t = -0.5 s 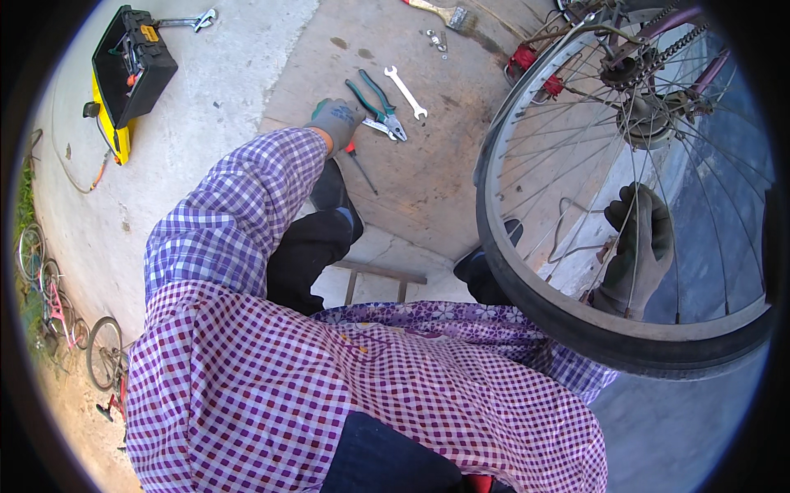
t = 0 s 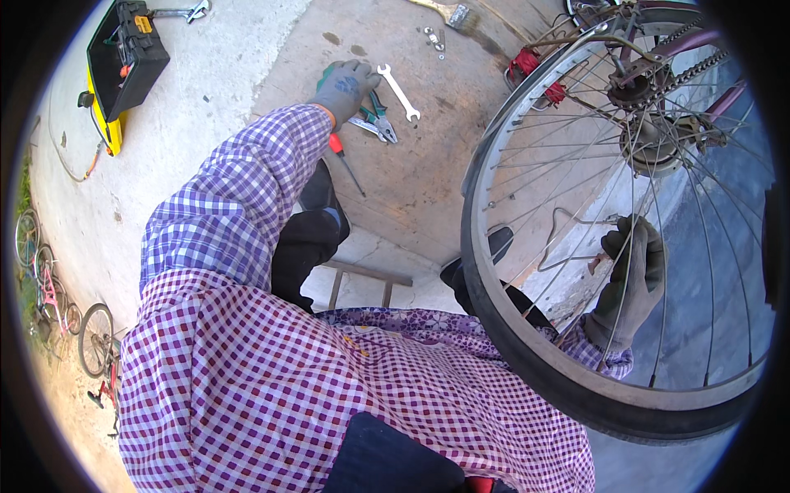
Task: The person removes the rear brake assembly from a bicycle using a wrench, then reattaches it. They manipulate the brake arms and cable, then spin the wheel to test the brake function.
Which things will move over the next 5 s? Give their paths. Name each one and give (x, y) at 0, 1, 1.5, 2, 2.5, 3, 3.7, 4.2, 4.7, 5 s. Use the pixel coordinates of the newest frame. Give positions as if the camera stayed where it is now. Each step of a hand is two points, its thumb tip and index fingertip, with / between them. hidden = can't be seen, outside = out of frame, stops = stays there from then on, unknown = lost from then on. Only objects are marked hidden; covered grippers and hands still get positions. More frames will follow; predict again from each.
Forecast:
pliers with green and black handles: (378, 118) (462, 83) outside outside outside outside (698, 383) (730, 227) (739, 195) (721, 181)
left hand: (359, 90)/(375, 79) (450, 118)/(436, 102) outside outside outside outside unknown
right hand: (637, 235)/(636, 221) (685, 287)/(679, 270) outside outside outside outside (664, 434)/(685, 390) (721, 265)/(715, 226) (739, 224)/(720, 194) (714, 222)/(700, 201)

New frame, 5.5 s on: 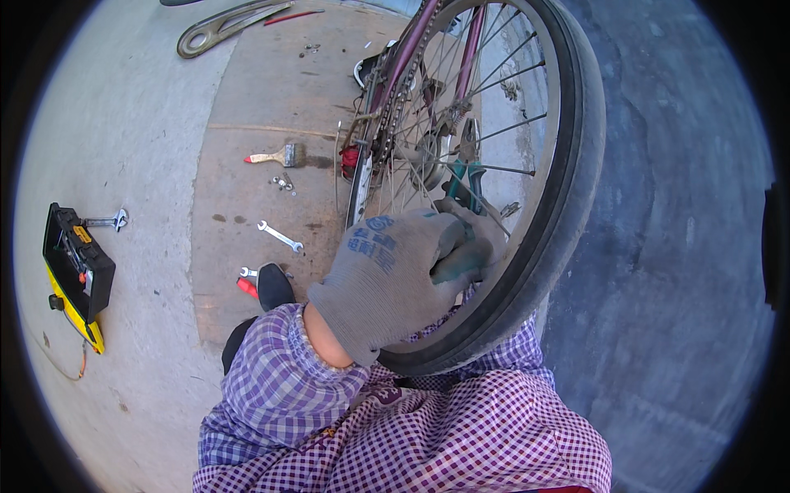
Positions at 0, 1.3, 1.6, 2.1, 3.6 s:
pliers with green and black handles: (467, 169) (447, 205) (441, 204) (440, 205) (505, 196)
left hand: (469, 262)/(456, 251) (419, 320)/(397, 304) (417, 314)/(395, 305) (414, 314)/(390, 307) (490, 219)/(467, 206)
right hand: (455, 201)/(445, 205) (426, 240)/(429, 229) (423, 237)/(427, 233) (426, 240)/(431, 235) (500, 236)/(489, 222)

